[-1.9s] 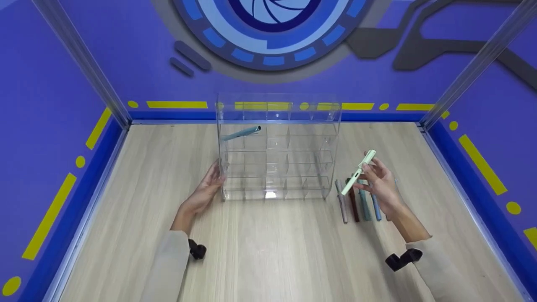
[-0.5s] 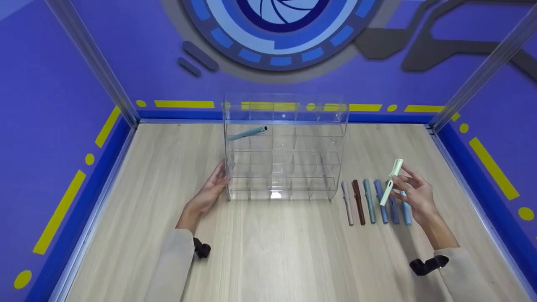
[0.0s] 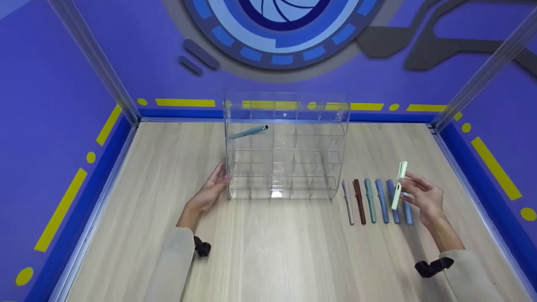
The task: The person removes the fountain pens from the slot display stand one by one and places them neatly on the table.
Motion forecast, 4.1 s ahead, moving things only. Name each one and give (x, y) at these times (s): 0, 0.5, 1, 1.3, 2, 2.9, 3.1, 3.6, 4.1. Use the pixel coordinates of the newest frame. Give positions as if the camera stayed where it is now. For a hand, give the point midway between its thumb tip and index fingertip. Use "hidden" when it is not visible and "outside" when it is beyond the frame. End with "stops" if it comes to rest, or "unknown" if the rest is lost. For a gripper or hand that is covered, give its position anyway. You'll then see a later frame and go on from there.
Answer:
pale green fountain pen: (399, 185) (410, 188) (418, 194) (418, 198) (415, 202) stops
right hand: (404, 180) (413, 182) (418, 191) (420, 196) (418, 202) (421, 202) (427, 201) (426, 190) (396, 176)

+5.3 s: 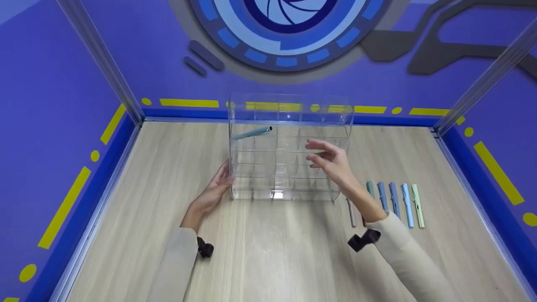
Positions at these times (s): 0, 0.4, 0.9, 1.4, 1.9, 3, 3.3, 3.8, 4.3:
teal fountain pen: (253, 133) (253, 133) (253, 133) (252, 134) (255, 133) (285, 135) (290, 143) (304, 155) (317, 160)
right hand: (312, 152) (293, 143) (277, 133) (260, 136) (261, 135) (294, 128) (297, 134) (308, 145) (319, 153)

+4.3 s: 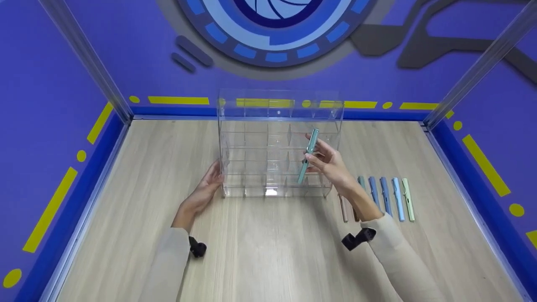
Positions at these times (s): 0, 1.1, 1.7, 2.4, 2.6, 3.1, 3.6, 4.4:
teal fountain pen: (308, 156) (348, 163) (379, 171) (404, 178) (411, 179) (420, 183) (424, 192) (421, 201)
right hand: (310, 149) (353, 159) (381, 167) (406, 174) (412, 176) (421, 181) (421, 189) (422, 200)

